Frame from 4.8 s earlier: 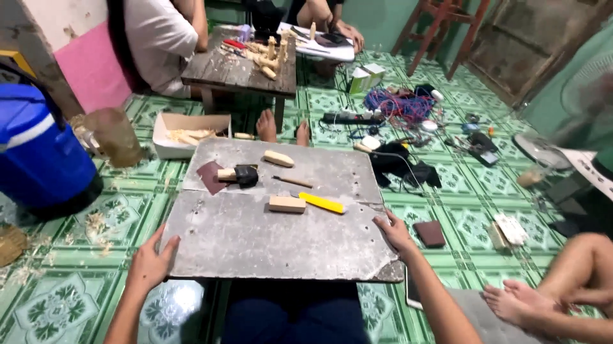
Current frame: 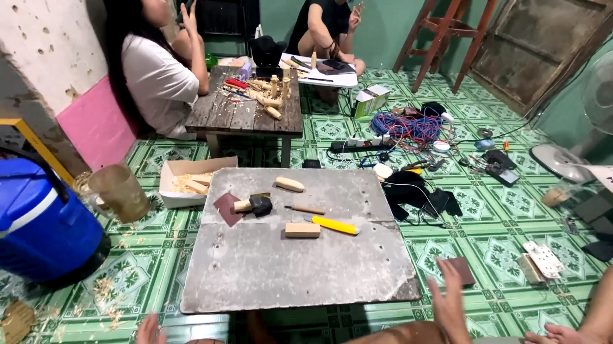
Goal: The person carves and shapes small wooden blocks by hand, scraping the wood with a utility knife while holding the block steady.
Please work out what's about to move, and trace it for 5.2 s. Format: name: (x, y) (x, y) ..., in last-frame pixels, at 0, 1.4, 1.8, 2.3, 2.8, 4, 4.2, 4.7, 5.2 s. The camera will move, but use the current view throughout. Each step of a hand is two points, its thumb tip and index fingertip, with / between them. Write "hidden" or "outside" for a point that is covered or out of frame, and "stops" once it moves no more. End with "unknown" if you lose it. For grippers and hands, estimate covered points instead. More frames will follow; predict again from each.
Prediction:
rectangular wooden block: (303, 229) (303, 229) (301, 278) (268, 248) (276, 243) (293, 256) (297, 255) (292, 250) (260, 235)
yellow utility knife: (333, 225) (333, 225) (323, 267) (314, 252) (326, 227) (336, 241) (331, 244) (332, 241) (332, 237)
left hand: (173, 321)/(156, 304) (201, 333)/(183, 312) (286, 286)/(288, 265) (265, 247)/(263, 234) (268, 225)/(284, 209) (290, 233)/(304, 232) (293, 231)/(307, 231) (290, 230)/(299, 225) (262, 222)/(271, 213)
right hand: (428, 283)/(435, 262) (386, 309)/(396, 284) (337, 277)/(328, 258) (319, 261)/(317, 247) (321, 230)/(321, 214) (329, 240)/(331, 229) (326, 243)/(327, 231) (327, 240)/(328, 227) (328, 236)/(329, 225)

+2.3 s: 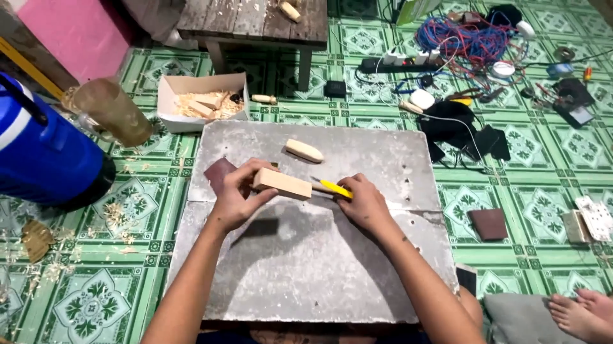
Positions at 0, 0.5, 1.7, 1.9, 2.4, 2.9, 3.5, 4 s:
rectangular wooden block: (283, 183) (292, 177) (310, 190) (315, 189) (309, 183) (274, 165) (239, 151) (257, 148)
yellow utility knife: (335, 188) (353, 162) (365, 181) (359, 184) (359, 180) (360, 175) (362, 175) (366, 166)
left hand: (279, 191)/(277, 175) (284, 166)/(306, 142) (311, 169)/(327, 168) (314, 168)/(331, 167) (310, 167)/(322, 159) (276, 156)/(287, 144) (236, 144)/(251, 136) (255, 136)/(271, 129)
right hand: (342, 204)/(341, 187) (349, 170)/(352, 149) (359, 184)/(363, 169) (355, 187)/(357, 171) (357, 183)/(359, 167) (358, 178)/(360, 164) (357, 176)/(361, 161) (364, 169)/(365, 155)

